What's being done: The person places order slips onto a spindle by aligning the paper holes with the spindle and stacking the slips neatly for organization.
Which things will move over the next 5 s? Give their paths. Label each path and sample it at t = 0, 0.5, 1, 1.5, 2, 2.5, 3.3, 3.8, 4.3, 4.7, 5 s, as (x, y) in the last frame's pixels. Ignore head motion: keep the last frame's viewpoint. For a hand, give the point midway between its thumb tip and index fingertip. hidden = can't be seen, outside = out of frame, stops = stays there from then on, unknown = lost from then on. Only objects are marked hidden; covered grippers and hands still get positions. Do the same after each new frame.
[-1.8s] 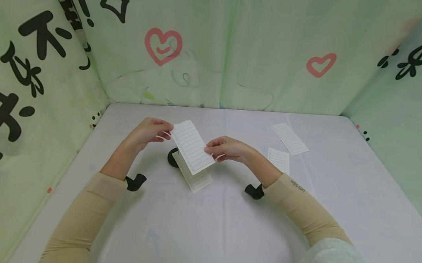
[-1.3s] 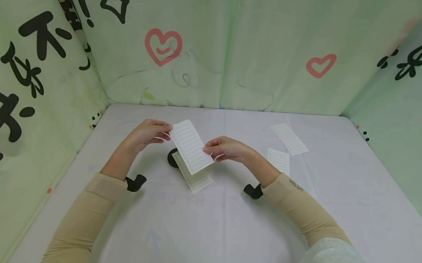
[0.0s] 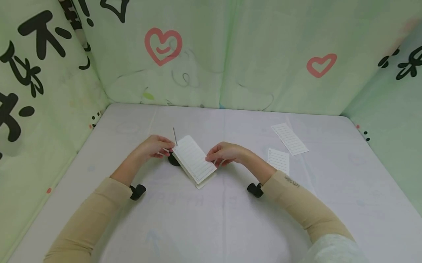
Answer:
white lined order slip: (279, 161) (279, 161) (279, 161) (279, 161) (279, 161) (279, 161) (279, 161) (279, 161) (276, 170) stops
right hand: (212, 161) (213, 166) (213, 167) (213, 167) (214, 166) (232, 159) (283, 156) (288, 157) stops

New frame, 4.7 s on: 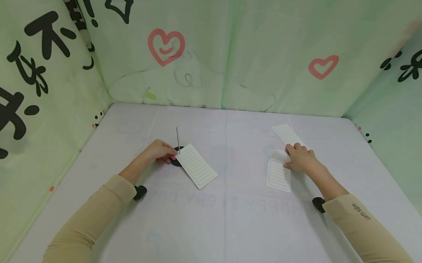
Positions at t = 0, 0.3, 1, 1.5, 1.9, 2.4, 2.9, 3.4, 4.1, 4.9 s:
white lined order slip: (279, 171) (279, 171) (280, 172) (274, 165) (266, 160) (249, 154) (224, 159) (207, 172) (199, 172) (194, 144)
left hand: (183, 153) (183, 153) (183, 153) (183, 153) (183, 153) (183, 152) (181, 146) (196, 151) (195, 148) (181, 125)
right hand: (289, 161) (289, 160) (289, 156) (290, 151) (284, 144) (266, 139) (238, 140) (218, 153) (213, 158) (214, 149)

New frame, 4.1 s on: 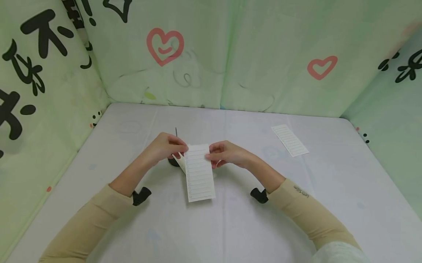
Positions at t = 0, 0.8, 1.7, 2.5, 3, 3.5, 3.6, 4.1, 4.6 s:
white lined order slip: (199, 172) (194, 144) (192, 142) (192, 143) (192, 143) (193, 147) (194, 149) (194, 159) (195, 164)
left hand: (194, 148) (180, 125) (178, 125) (179, 126) (179, 127) (180, 132) (180, 135) (181, 146) (182, 151)
right hand: (212, 158) (213, 149) (212, 146) (211, 147) (210, 147) (211, 151) (211, 153) (213, 161) (213, 165)

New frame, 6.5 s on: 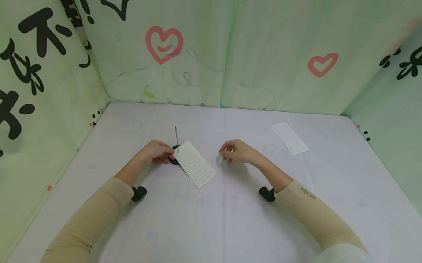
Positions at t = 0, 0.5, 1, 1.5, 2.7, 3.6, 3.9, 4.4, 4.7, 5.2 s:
right hand: (227, 152) (269, 132) (287, 128) (290, 129) stops

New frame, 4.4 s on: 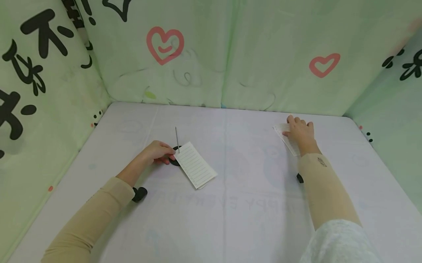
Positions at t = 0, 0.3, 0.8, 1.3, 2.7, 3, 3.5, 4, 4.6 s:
white lined order slip: (286, 139) (284, 140) (286, 143) (268, 145) (226, 171) (223, 176) (218, 175) (204, 149) (194, 142)
left hand: (182, 152) (182, 153) (182, 153) (182, 152) (207, 150) (209, 158) (206, 156) (189, 135) (179, 125)
right hand: (290, 129) (290, 128) (292, 127) (283, 129) (233, 148) (229, 153) (226, 154) (225, 154) (217, 150)

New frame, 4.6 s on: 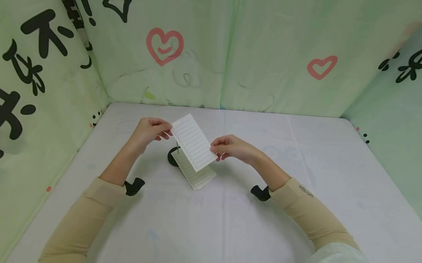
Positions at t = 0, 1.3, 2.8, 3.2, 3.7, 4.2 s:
white lined order slip: (194, 142) (192, 143) (194, 163) stops
left hand: (179, 126) (178, 127) (181, 149) (181, 152) stops
right hand: (216, 150) (214, 151) (215, 169) stops

